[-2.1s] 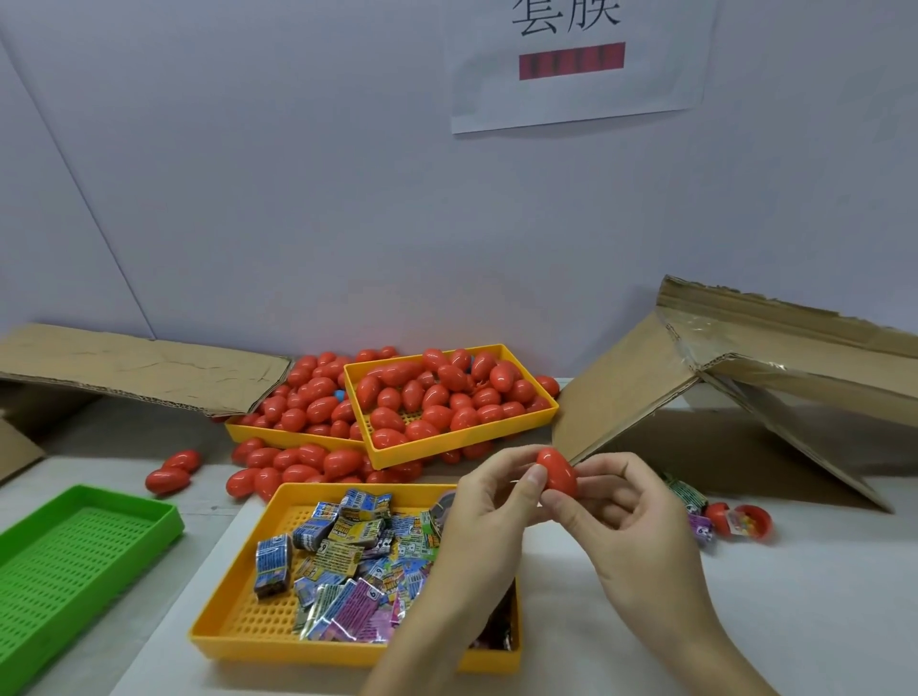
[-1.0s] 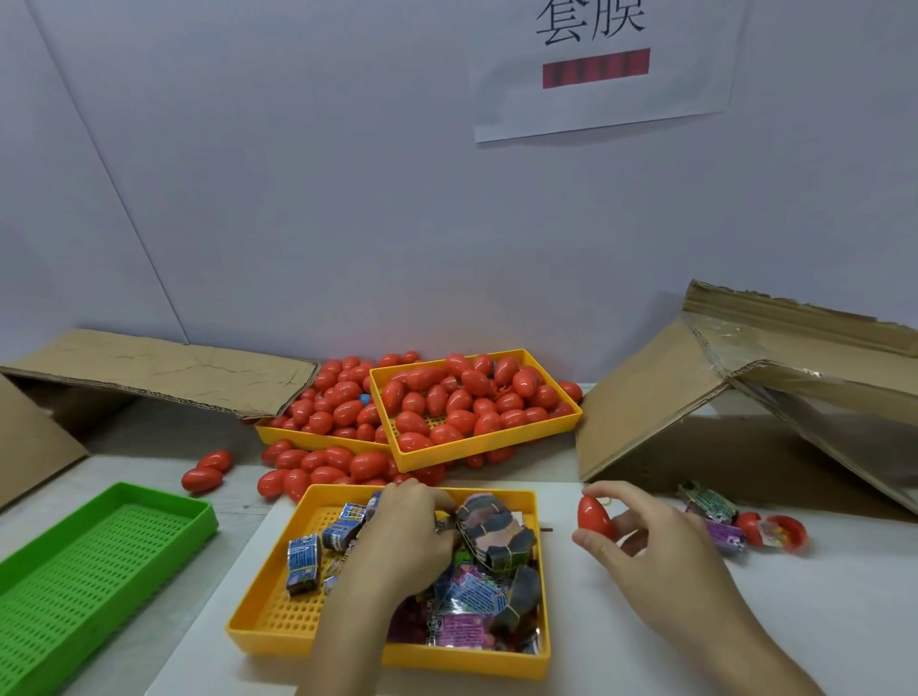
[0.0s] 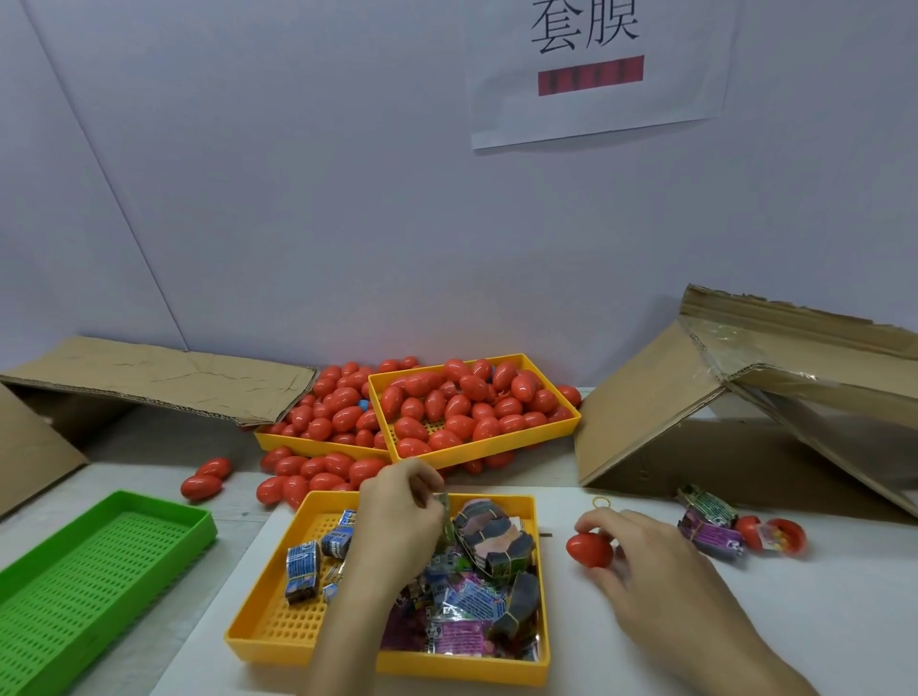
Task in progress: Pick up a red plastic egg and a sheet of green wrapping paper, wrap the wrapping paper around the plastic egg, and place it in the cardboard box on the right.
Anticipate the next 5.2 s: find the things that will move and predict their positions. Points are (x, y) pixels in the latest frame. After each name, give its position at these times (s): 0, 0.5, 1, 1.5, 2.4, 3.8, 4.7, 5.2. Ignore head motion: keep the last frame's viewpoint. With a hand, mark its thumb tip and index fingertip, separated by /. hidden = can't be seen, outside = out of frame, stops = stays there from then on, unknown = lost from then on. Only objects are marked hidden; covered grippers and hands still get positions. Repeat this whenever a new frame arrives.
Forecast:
green printed wrapper sleeve: (440, 511) (526, 483) (581, 504) (583, 511) (593, 495) (597, 542) (605, 509) (618, 511)
left hand: (428, 490)/(444, 483) (508, 465)/(519, 467) (564, 481)/(574, 492) (567, 482)/(573, 499) (580, 500)/(578, 487) (593, 542)/(603, 524) (589, 509)/(599, 506) (607, 517)/(615, 515)
right hand: (572, 564)/(566, 508) (588, 532)/(555, 497) (584, 503)/(562, 512) (595, 495)/(575, 499) (599, 486)/(573, 501) (593, 524)/(598, 553) (630, 493)/(605, 508) (633, 477)/(621, 515)

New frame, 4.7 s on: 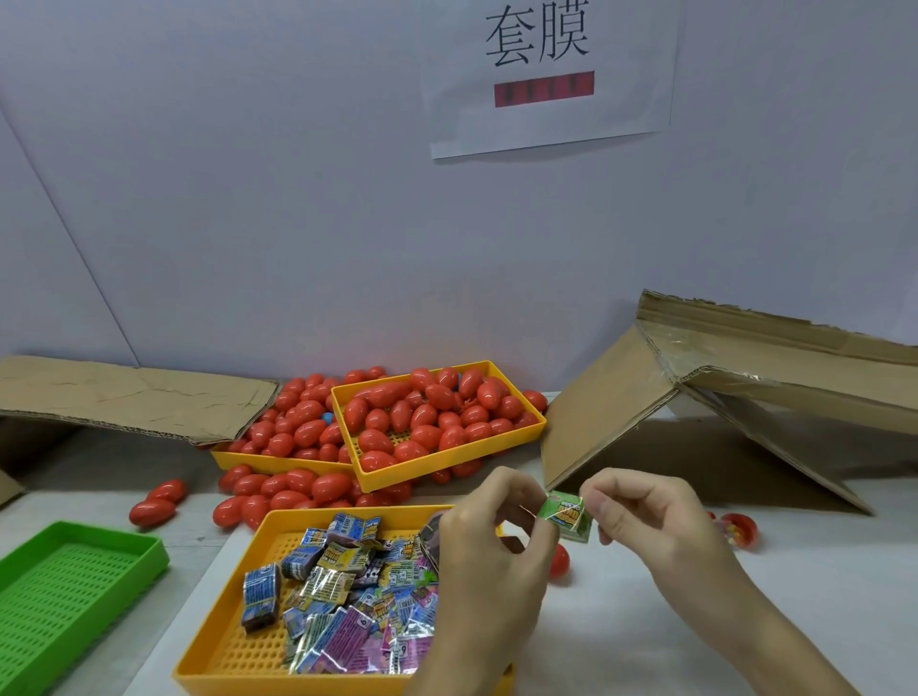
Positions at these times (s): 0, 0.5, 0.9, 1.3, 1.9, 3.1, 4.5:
red plastic egg: (554, 561) (553, 560) (552, 559) (552, 558) (574, 513) (544, 501) (551, 487)
green printed wrapper sleeve: (565, 515) (577, 517) (576, 521) (598, 491) (607, 475) (602, 470) (585, 465)
left hand: (551, 515)/(558, 513) (567, 523)/(573, 521) (578, 538)/(572, 518) (574, 536)/(514, 523) (602, 540)/(574, 484) (579, 518)/(558, 481) (561, 499)/(552, 457)
right hand: (588, 498)/(565, 514) (590, 482)/(580, 520) (574, 497)/(565, 518) (603, 474)/(597, 492) (620, 459)/(609, 484) (625, 454)/(598, 460) (609, 463)/(586, 467)

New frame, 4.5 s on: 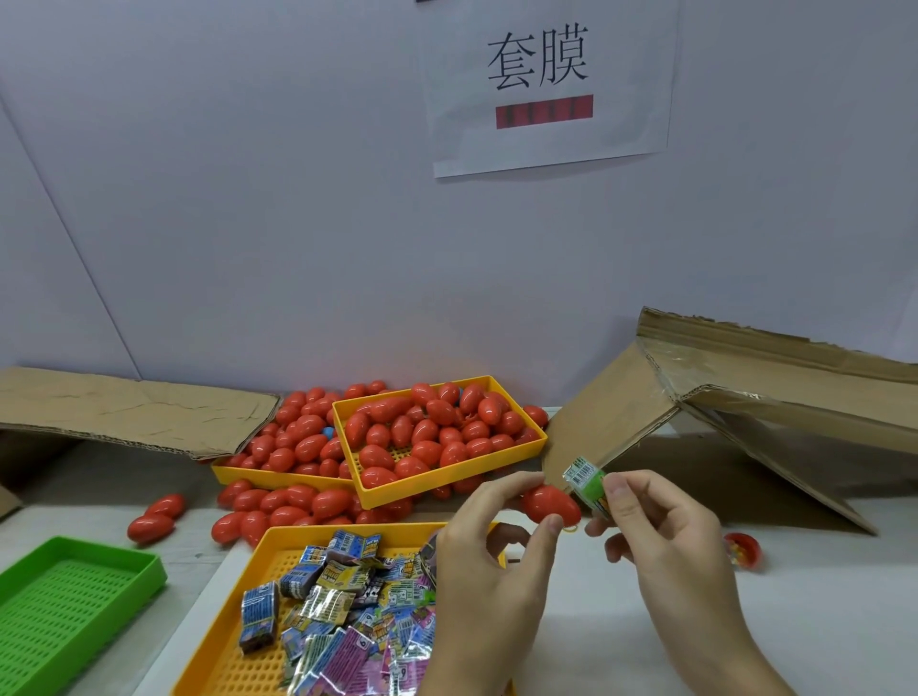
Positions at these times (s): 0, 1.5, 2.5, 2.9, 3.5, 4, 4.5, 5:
red plastic egg: (552, 507) (570, 521) (566, 509) (554, 506) (559, 512) (565, 515) stops
left hand: (563, 519)/(553, 477) (581, 534)/(569, 481) (578, 525)/(566, 488) (570, 522)/(554, 486) (576, 529)/(555, 485) (581, 531)/(572, 475) (586, 539)/(562, 484) (588, 532)/(581, 477)
right hand: (611, 482)/(587, 486) (622, 479)/(595, 491) (617, 483)/(596, 486) (595, 494)/(577, 495) (587, 503)/(587, 482) stops

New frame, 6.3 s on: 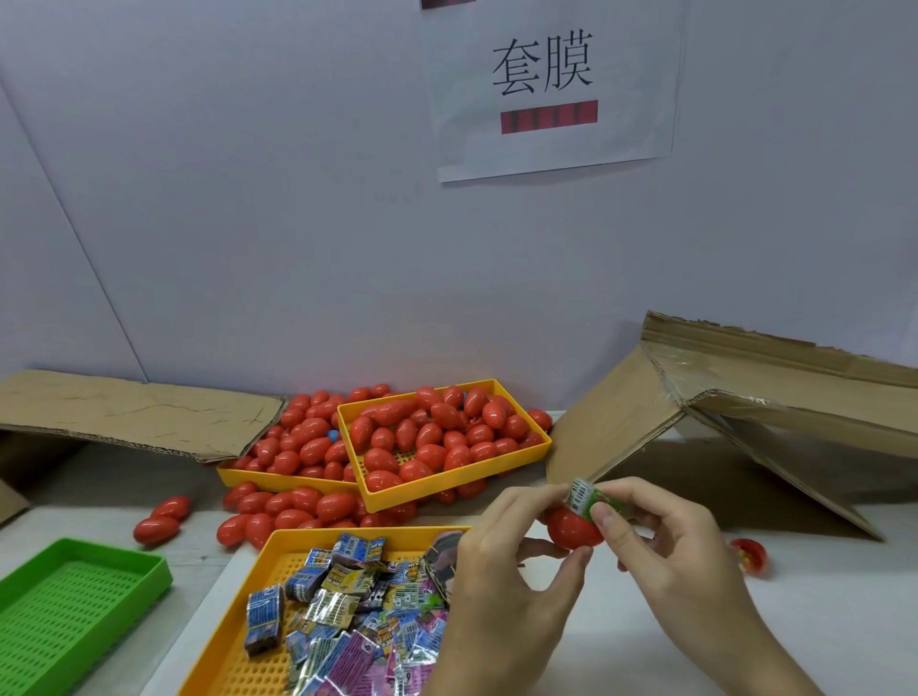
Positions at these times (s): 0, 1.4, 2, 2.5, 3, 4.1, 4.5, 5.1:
red plastic egg: (574, 525) (566, 519) (574, 523) (570, 527) (563, 504) (556, 529) (553, 541) (570, 538)
green printed wrapper sleeve: (587, 501) (579, 509) (588, 513) (582, 513) (563, 497) (555, 525) (553, 533) (558, 526)
left hand: (593, 546)/(581, 481) (587, 539)/(562, 486) (597, 545)/(565, 491) (597, 551)/(563, 489) (548, 498)/(558, 485) (578, 515)/(587, 516) (581, 528)/(570, 552) (600, 509)/(613, 546)
right hand: (591, 518)/(577, 496) (580, 531)/(555, 495) (582, 533)/(560, 502) (577, 539)/(562, 498) (544, 549)/(565, 466) (549, 569)/(555, 498) (540, 570)/(554, 516) (554, 569)/(558, 499)

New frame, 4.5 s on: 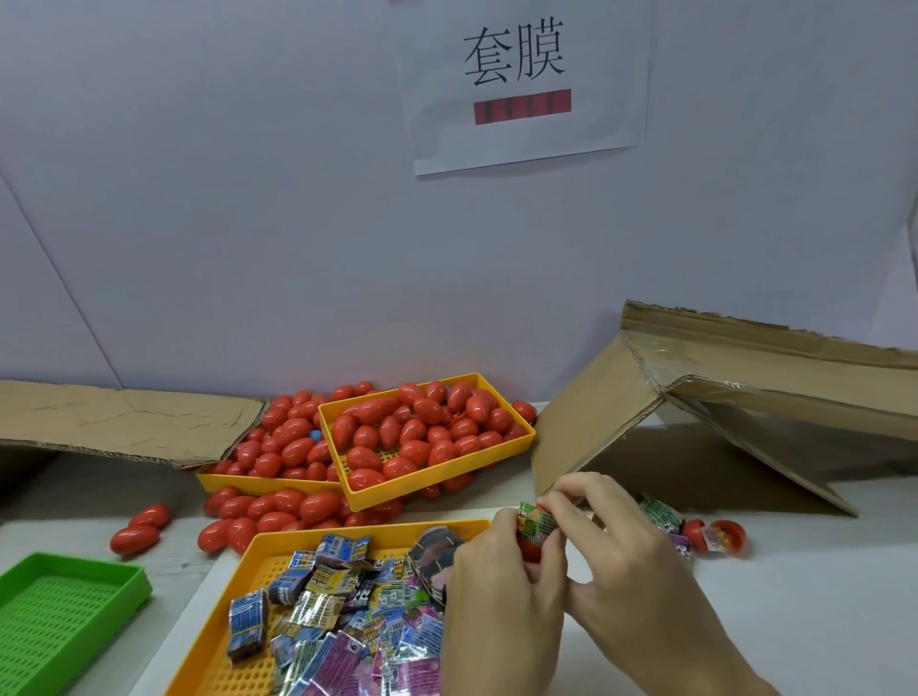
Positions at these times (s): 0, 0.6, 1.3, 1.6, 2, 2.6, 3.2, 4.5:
red plastic egg: (535, 532) (550, 529) (555, 519) (563, 513) (549, 522) (542, 529) (546, 522) (560, 514)
green printed wrapper sleeve: (535, 524) (539, 517) (547, 515) (560, 517) (543, 531) (537, 531) (542, 525) (560, 516)
left hand: (562, 518)/(552, 542) (578, 498)/(594, 534) (575, 514)/(584, 530) (573, 504)/(583, 539) (566, 518)/(573, 538) (569, 519)/(578, 534) (580, 517)/(576, 553) (552, 502)/(578, 498)
right hand: (523, 561)/(536, 507) (535, 560)/(538, 490) (529, 546)/(548, 496) (541, 545)/(562, 489) (532, 556)/(540, 497) (529, 564)/(527, 502) (523, 547)/(528, 498) (549, 554)/(542, 486)

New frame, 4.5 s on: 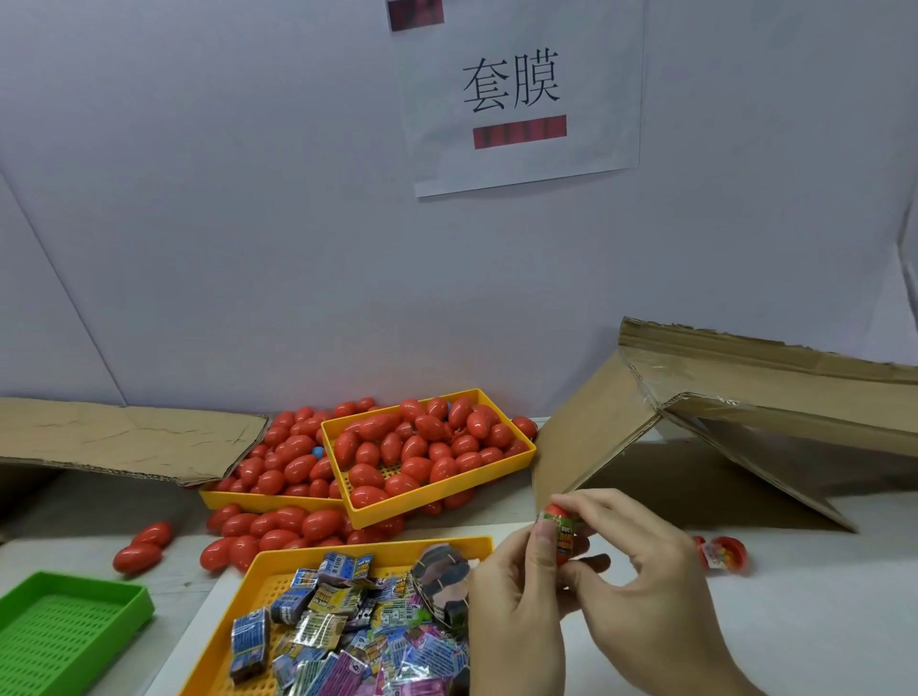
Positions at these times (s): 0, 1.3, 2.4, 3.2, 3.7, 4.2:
red plastic egg: (559, 531) (548, 527) (537, 547) (552, 539) stops
green printed wrapper sleeve: (559, 534) (547, 526) (535, 551) (554, 538) stops
left hand: (552, 520)/(578, 515) (585, 530)/(564, 527) (588, 544)/(576, 546) (574, 520)/(577, 533) (537, 514)/(579, 543) (532, 510)/(576, 539)
right hand: (549, 572)/(542, 503) (543, 552)/(550, 490) (535, 574)/(518, 510) (556, 569)/(537, 520) (548, 568)/(533, 511) (552, 567)/(545, 515)

